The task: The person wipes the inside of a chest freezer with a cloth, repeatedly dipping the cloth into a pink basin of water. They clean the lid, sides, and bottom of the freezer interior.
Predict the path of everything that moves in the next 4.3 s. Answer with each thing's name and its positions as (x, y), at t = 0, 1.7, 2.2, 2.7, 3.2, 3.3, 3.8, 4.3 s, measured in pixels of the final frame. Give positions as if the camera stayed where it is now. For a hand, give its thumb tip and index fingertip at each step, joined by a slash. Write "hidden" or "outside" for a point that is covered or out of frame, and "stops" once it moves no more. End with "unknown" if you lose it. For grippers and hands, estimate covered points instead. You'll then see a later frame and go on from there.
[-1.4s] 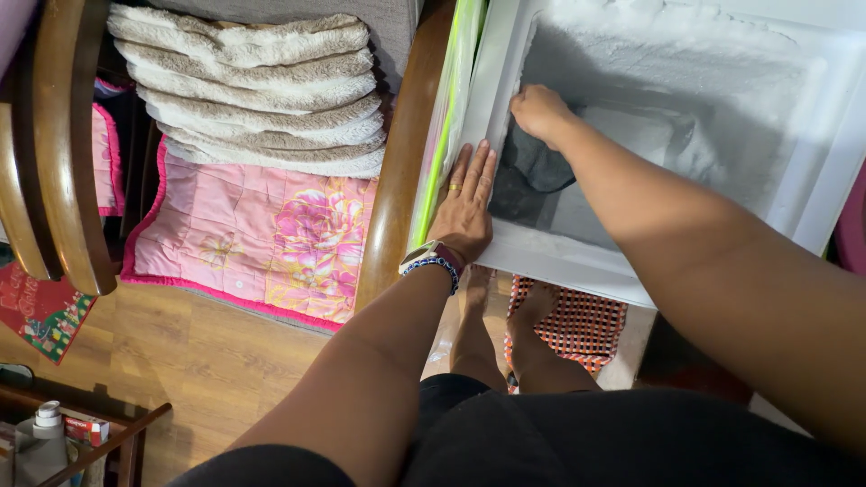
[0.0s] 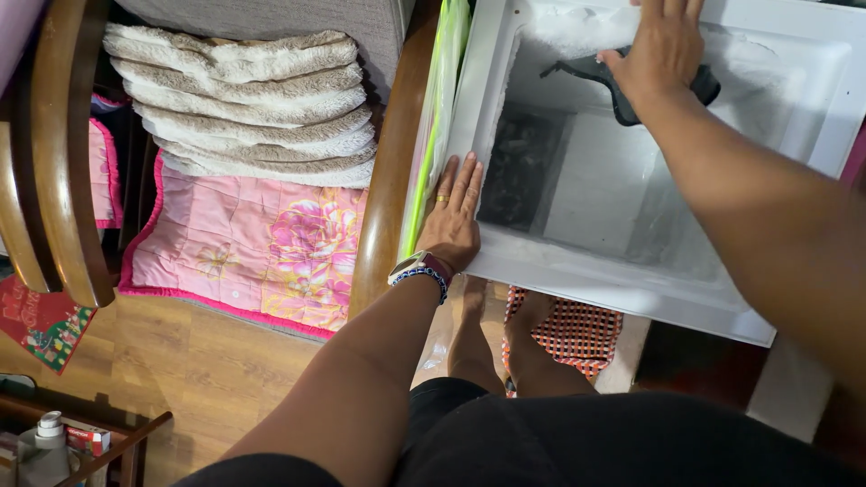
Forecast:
dark grey mitt-shaped cloth: (633, 84) hidden (666, 55) (602, 82) (622, 73) (620, 74) (598, 66) (609, 62)
left hand: (460, 218)/(477, 162) (464, 216)/(478, 160) (470, 214)/(480, 157) (468, 214)/(480, 156) (469, 213)/(481, 155) (471, 213)/(482, 155) (524, 55)/outside (529, 19)/outside

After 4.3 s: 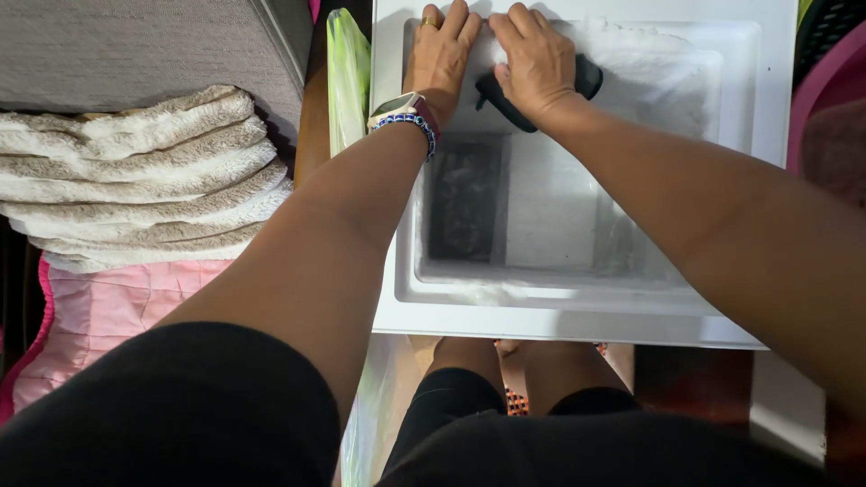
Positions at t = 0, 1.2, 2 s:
dark grey mitt-shaped cloth: (533, 91) (530, 91) (652, 211)
left hand: (447, 63)/(477, 19) (463, 56)/(487, 21) (436, 98)/(454, 38)
right hand: (498, 67)/(493, 28) (486, 70)/(499, 34) (644, 136)/(649, 123)

